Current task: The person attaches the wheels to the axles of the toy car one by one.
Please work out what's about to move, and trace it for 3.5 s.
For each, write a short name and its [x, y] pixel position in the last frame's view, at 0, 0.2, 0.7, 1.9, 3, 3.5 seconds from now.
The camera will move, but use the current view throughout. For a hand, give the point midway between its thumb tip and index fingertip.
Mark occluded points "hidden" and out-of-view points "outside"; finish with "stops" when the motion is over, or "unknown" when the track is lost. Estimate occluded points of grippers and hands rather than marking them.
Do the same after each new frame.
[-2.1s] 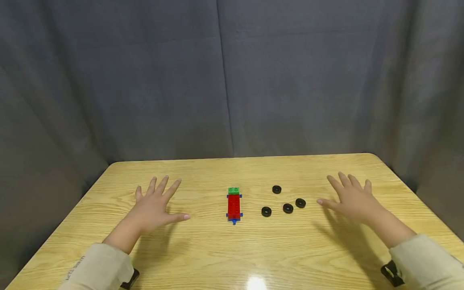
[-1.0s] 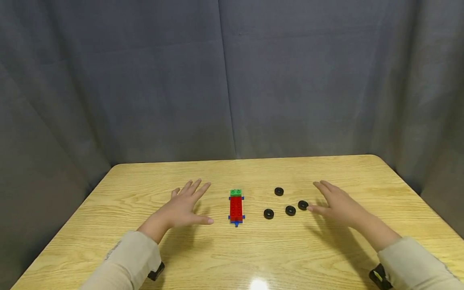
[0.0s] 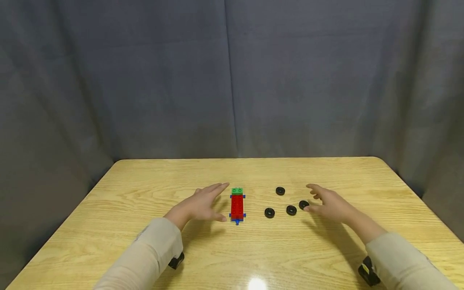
left hand: [230, 197] [231, 197] [236, 199] [239, 200] [235, 199] [232, 198]
right hand: [302, 193] [301, 195] [299, 199] [298, 203] [300, 199] [296, 198]

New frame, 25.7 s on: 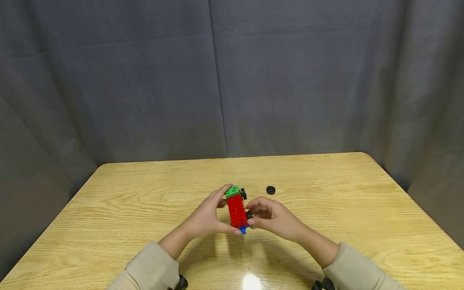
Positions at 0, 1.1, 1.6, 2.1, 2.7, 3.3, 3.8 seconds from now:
red, green and blue toy car: [237, 209] [236, 212] [233, 214] [235, 212] [236, 212] [238, 221] [237, 225]
black toy wheel: [244, 193] [242, 196] [239, 198] [241, 195] [237, 193] [230, 204] [222, 217]
left hand: [238, 202] [231, 188] [230, 190] [231, 188] [227, 189] [229, 204] [234, 220]

